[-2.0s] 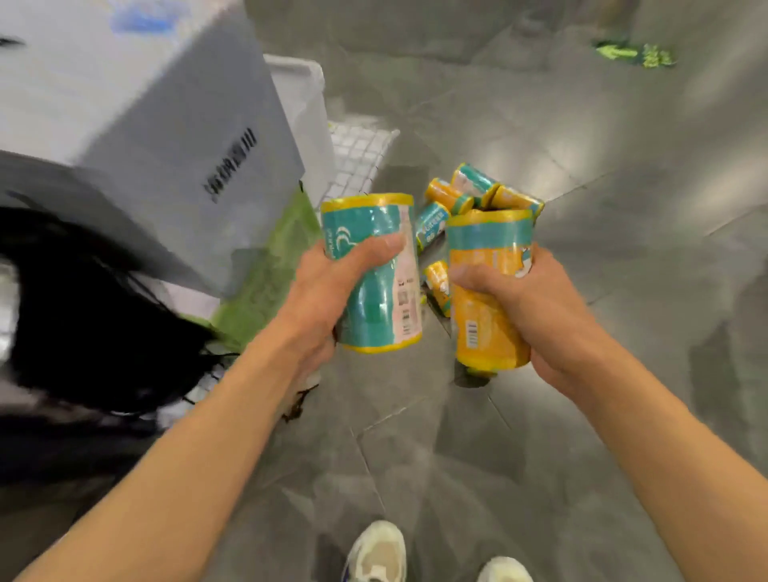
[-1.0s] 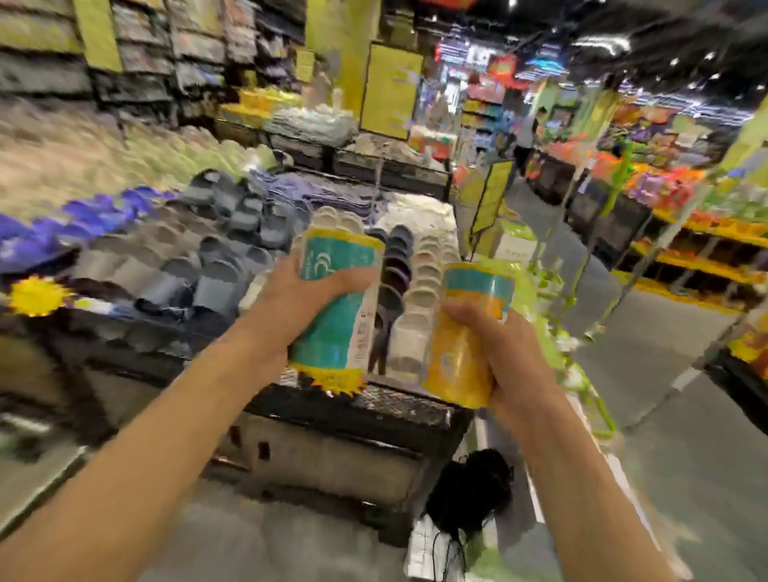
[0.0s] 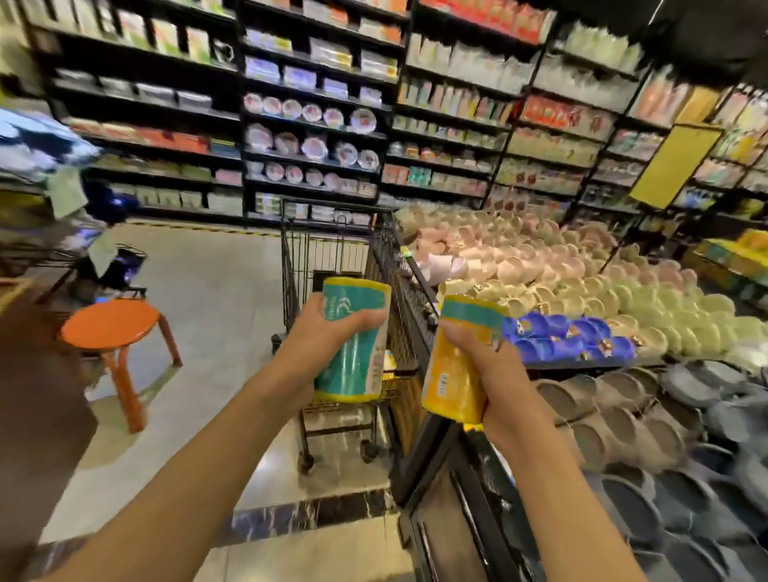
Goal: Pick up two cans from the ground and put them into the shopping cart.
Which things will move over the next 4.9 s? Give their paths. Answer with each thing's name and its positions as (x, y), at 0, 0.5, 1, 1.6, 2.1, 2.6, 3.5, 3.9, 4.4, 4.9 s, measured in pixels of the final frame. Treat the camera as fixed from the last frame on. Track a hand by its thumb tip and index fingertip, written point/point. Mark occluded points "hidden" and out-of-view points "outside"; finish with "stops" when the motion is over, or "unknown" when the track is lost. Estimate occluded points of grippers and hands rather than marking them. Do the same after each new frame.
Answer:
teal can with yellow rims: (353, 340) (345, 257) (325, 237) (323, 265) (318, 316) (315, 329) (321, 338) (319, 328) stops
orange can with teal band: (463, 359) (416, 257) (369, 238) (352, 271) (347, 326) (341, 348) (340, 332) stops
left hand: (384, 316)/(357, 302) (359, 242)/(337, 241) (336, 230)/(319, 232) (334, 258)/(317, 263) (328, 310)/(314, 309) (326, 321)/(307, 324) (330, 332)/(306, 328) (328, 313)/(317, 303) (338, 266)/(337, 255) (390, 304)/(405, 297)
right hand: (444, 330)/(445, 319) (403, 245)/(401, 249) (358, 232)/(363, 238) (340, 267)/(347, 271) (333, 319)/(342, 325) (330, 343)/(352, 346) (356, 309)/(358, 309) (355, 298)/(357, 297) (356, 272)/(360, 272) (399, 318)/(413, 321)

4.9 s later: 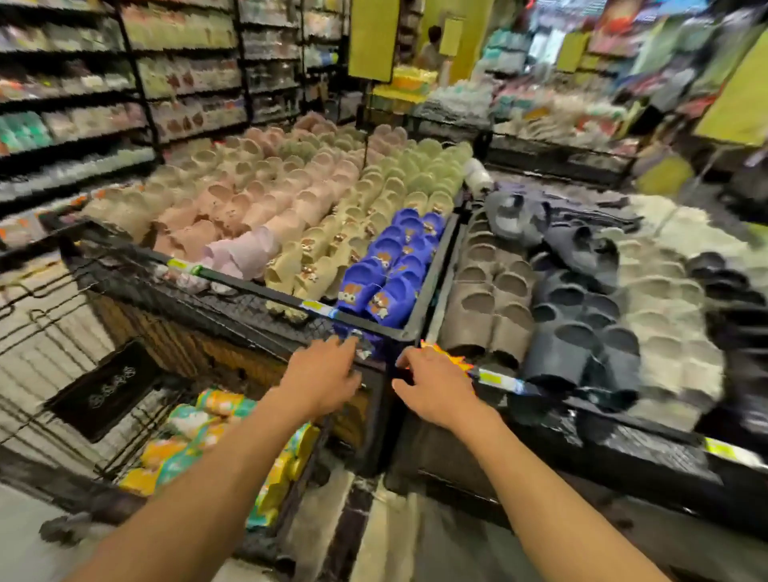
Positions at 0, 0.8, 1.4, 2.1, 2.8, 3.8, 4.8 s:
left hand: (360, 373)/(354, 345) outside unknown

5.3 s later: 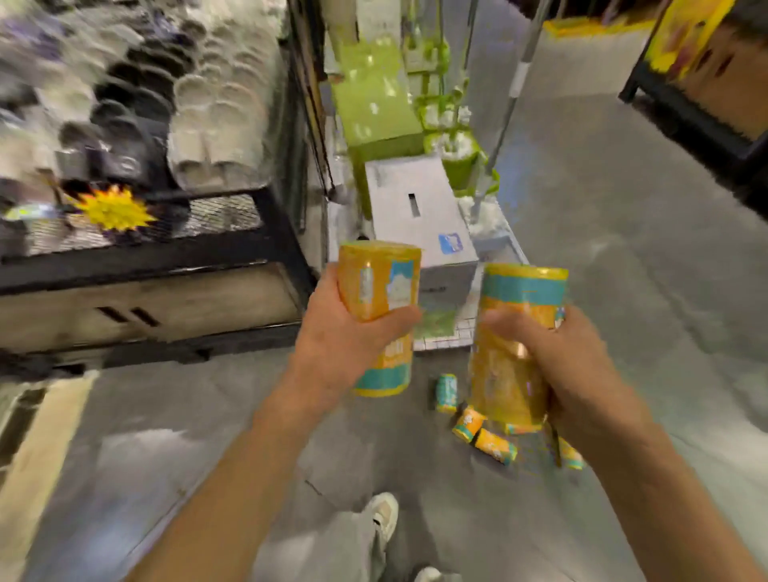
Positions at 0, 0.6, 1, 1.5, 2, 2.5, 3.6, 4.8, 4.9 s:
orange can with teal band: (380, 318) outside hidden outside outside outside outside outside outside
orange can with teal band: (517, 346) outside hidden outside outside outside outside outside outside

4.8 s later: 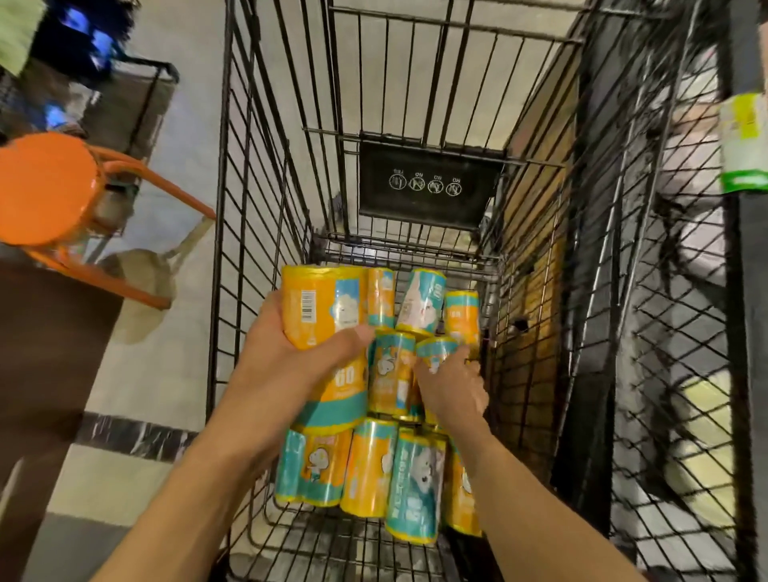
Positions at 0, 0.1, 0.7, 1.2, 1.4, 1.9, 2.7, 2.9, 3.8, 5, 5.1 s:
orange can with teal band: (326, 348) (329, 343) (339, 304) (368, 269) (361, 282) (354, 290) (273, 456) hidden hidden hidden hidden
left hand: (366, 339)/(338, 300) (366, 334)/(336, 299) (375, 291)/(326, 258) (394, 263)/(346, 236) (387, 286)/(342, 253) (375, 276)/(340, 253) (266, 465)/(286, 361) outside/(248, 517) unknown
right hand: (420, 350)/(473, 340) (420, 348)/(468, 340) (420, 340)/(466, 347) (467, 323)/(492, 320) (465, 326)/(490, 321) (436, 330)/(457, 319) (401, 491)/(453, 414) outside unknown

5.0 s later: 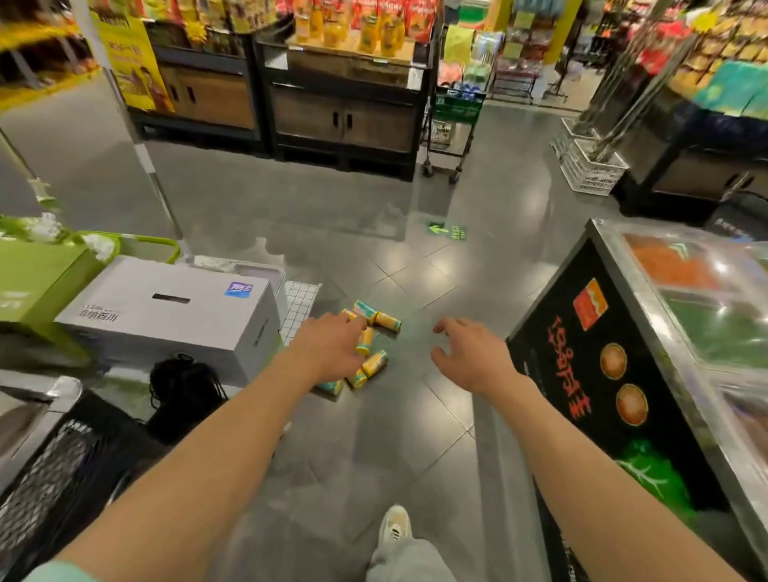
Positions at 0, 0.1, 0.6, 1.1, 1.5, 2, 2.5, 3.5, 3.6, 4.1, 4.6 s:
orange can with teal band: (374, 364) (374, 364) (374, 364) (374, 364) (374, 364) (374, 364) (374, 363) (381, 335) (381, 334) (376, 326) (368, 265)
orange can with teal band: (356, 377) (356, 377) (356, 377) (356, 377) (356, 377) (356, 377) (356, 377) (352, 371) (353, 369) (355, 337) (340, 271)
left hand: (360, 352)/(360, 329) (370, 327)/(371, 309) (387, 243)/(384, 231) (366, 276)/(361, 269) (355, 323)/(348, 318) (347, 343)/(342, 335) (346, 349)/(340, 342) (364, 366)/(343, 370) (362, 364)/(346, 367) (364, 334)/(352, 329) (353, 267)/(344, 265)
right hand: (433, 347)/(435, 328) (439, 318)/(438, 303) (434, 224)/(432, 215) (394, 266)/(391, 261) (381, 313)/(378, 308) (370, 340)/(367, 333) (376, 367)/(367, 357) (374, 335)/(372, 331) (374, 333)/(372, 329) (371, 324)/(367, 322) (365, 260)/(358, 263)

